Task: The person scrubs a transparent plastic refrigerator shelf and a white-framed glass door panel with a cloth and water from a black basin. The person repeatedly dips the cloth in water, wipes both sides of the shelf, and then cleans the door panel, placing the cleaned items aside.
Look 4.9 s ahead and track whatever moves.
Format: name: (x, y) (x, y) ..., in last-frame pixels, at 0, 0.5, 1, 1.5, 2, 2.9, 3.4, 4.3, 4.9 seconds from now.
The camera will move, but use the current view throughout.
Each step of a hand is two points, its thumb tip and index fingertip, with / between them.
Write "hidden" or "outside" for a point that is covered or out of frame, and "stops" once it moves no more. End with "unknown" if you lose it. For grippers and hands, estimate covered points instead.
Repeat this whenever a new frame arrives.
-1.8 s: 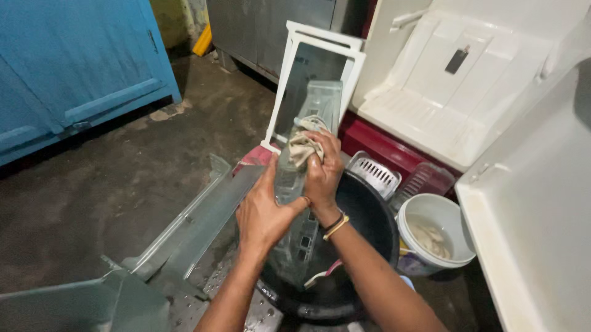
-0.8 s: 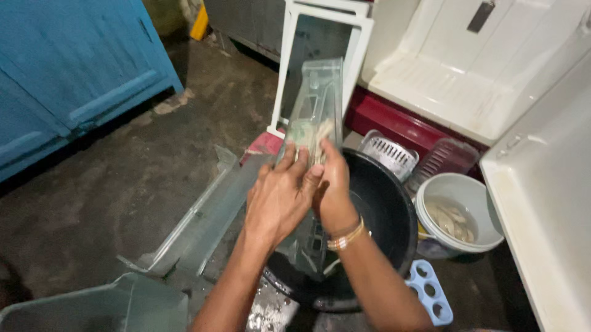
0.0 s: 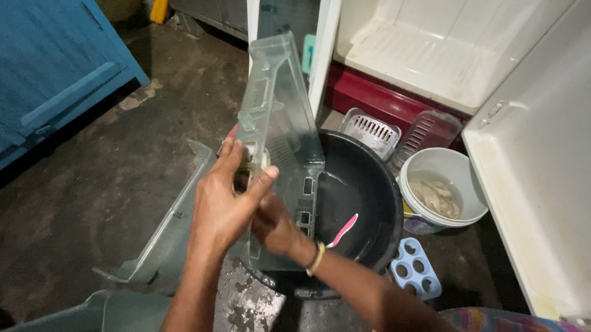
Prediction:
transparent plastic refrigerator shelf: (282, 157) (274, 155) (264, 150) (269, 143) (264, 154) (275, 159) (285, 167) (284, 127) (283, 132)
beige cleaning cloth: (257, 166) (297, 187) (282, 100) (274, 131) (293, 169) (248, 227) (294, 248) (303, 208) (308, 221)
left hand: (275, 169)/(236, 142) (258, 198)/(248, 153) (257, 203)/(251, 151) (252, 197)/(243, 154) (245, 200)/(238, 154) (263, 174)/(245, 152) (277, 189)/(256, 146) (298, 204)/(281, 141) (293, 194)/(281, 132)
right hand: (240, 214)/(239, 184) (299, 186)/(296, 171) (275, 115)/(277, 96) (275, 143)/(279, 128) (292, 164)/(292, 159) (248, 233)/(239, 219) (301, 247)/(297, 241) (305, 215)/(301, 201) (311, 223)/(306, 218)

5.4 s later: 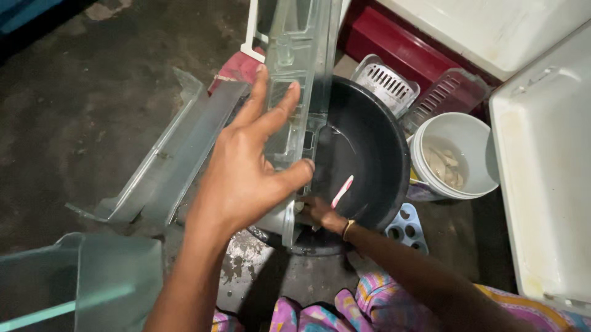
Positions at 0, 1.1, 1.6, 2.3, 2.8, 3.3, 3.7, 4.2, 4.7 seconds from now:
transparent plastic refrigerator shelf: (295, 111) (279, 135) (270, 129) (277, 124) (264, 131) (266, 109) (279, 124) (261, 141) (282, 148)
beige cleaning cloth: (299, 207) (315, 209) (297, 215) (300, 223) (299, 213) (316, 187) (332, 176) (330, 177) (356, 129)
left hand: (305, 167)/(296, 83) (292, 171)/(281, 94) (264, 158)/(253, 91) (262, 180)/(226, 90) (210, 267)/(188, 148) (200, 229)/(151, 133) (212, 195)/(182, 132) (183, 144)/(137, 60) (183, 140)/(110, 35)
right hand: (300, 207)/(293, 200) (318, 220)/(316, 189) (295, 230)/(297, 221) (296, 217)/(291, 210) (303, 189)/(300, 182) (331, 154)/(332, 153) (350, 148)/(352, 146) (344, 154)/(347, 150) (370, 112)/(378, 102)

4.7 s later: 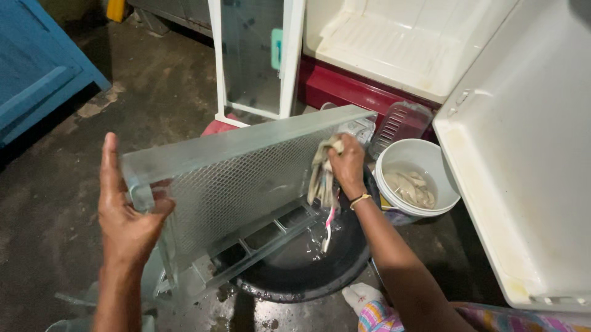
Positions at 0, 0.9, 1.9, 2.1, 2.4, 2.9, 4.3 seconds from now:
transparent plastic refrigerator shelf: (251, 196) (264, 199) (261, 205) (256, 207) (261, 208) (258, 206) (262, 211)
beige cleaning cloth: (324, 168) (329, 145) (278, 148) (257, 157) (246, 169) (294, 136) (194, 196)
left hand: (166, 204)/(103, 136) (192, 220)/(142, 155) (202, 234)/(162, 173) (205, 234)/(161, 176) (206, 241)/(162, 185) (209, 248)/(165, 188) (203, 245)/(124, 187)
right hand: (332, 152)/(337, 142) (336, 140)/(353, 135) (278, 149)/(276, 131) (250, 161)/(261, 139) (243, 195)/(237, 168) (295, 131)/(307, 117) (193, 207)/(191, 192)

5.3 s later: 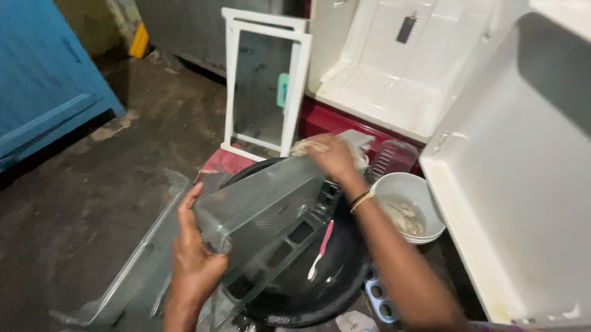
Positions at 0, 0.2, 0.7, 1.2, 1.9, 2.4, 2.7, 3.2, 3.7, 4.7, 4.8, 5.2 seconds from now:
transparent plastic refrigerator shelf: (272, 217) (280, 224) (255, 217) (275, 204) (269, 203) (255, 199) (268, 211) (241, 248) (264, 192) (266, 186) (265, 184) (266, 180)
beige cleaning cloth: (319, 148) (248, 189) (295, 159) (312, 155) (301, 172) (341, 216) (312, 194) (248, 185) (257, 101) (241, 207) (244, 145) (245, 194)
left hand: (227, 238)/(197, 184) (233, 233)/(204, 175) (252, 195)/(268, 132) (282, 194)/(298, 132) (236, 199)/(249, 131) (248, 191)/(261, 121) (223, 155)/(209, 105) (121, 180)/(159, 169) (178, 125)/(193, 116) (208, 176)/(191, 166) (210, 188)/(192, 171) (206, 193)/(192, 173)
right hand: (305, 144)/(308, 139) (241, 201)/(240, 184) (299, 160)/(290, 151) (322, 166)/(316, 155) (306, 183)/(309, 169) (338, 201)/(331, 203) (311, 181)/(300, 182) (242, 181)/(237, 166) (258, 105)/(252, 82) (240, 216)/(242, 190) (251, 161)/(256, 135) (249, 210)/(248, 195)

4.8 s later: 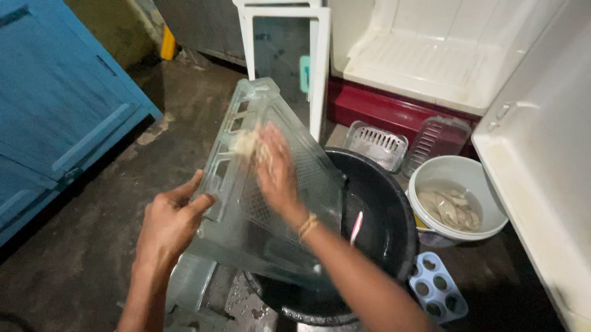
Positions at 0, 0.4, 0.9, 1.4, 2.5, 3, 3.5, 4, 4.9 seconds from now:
transparent plastic refrigerator shelf: (272, 186) (274, 182) (272, 184) (277, 180) (270, 181) (264, 183) (270, 194) (275, 194) (269, 203)
beige cleaning cloth: (249, 146) (254, 198) (256, 207) (312, 197) (345, 202) (311, 184) (266, 194) (295, 233) (296, 246)
left hand: (213, 197)/(198, 179) (210, 202)/(198, 180) (243, 199)/(196, 185) (224, 196)/(199, 173) (230, 216)/(197, 184) (223, 207)/(194, 177) (219, 202)/(206, 176) (218, 197)/(210, 172) (225, 190)/(213, 169)
right hand: (259, 162)/(261, 134) (259, 215)/(256, 198) (257, 224)/(253, 200) (314, 206)/(316, 193) (335, 190)/(337, 184) (307, 192)/(307, 181) (263, 225)/(267, 205) (297, 248)/(303, 229) (295, 261)/(292, 255)

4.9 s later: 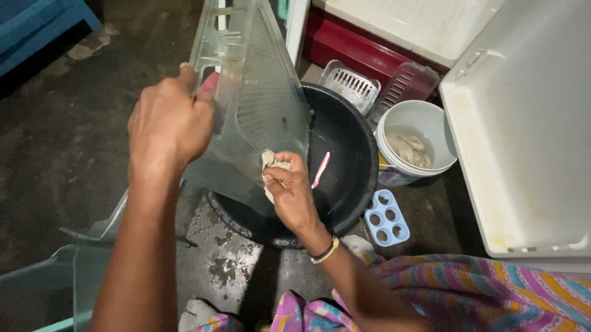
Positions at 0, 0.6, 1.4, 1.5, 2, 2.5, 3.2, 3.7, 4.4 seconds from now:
transparent plastic refrigerator shelf: (251, 115) (242, 111) (238, 113) (238, 112) (233, 101) (236, 103) (233, 108) (230, 102) (238, 106)
beige cleaning cloth: (272, 170) (268, 179) (242, 159) (266, 178) (261, 168) (242, 137) (250, 161) (246, 154) (237, 55)
left hand: (204, 92)/(187, 69) (194, 91)/(181, 71) (189, 92)/(176, 78) (188, 89)/(176, 79) (197, 86)/(181, 74) (197, 92)/(180, 79) (190, 90)/(174, 76) (188, 86)/(177, 78) (195, 97)/(187, 86)
right hand: (270, 184)/(267, 178) (266, 192)/(270, 178) (238, 185)/(238, 168) (254, 190)/(253, 180) (251, 186)/(254, 167) (235, 173)/(236, 157) (240, 180)/(237, 162) (236, 184)/(237, 164) (233, 85)/(236, 58)

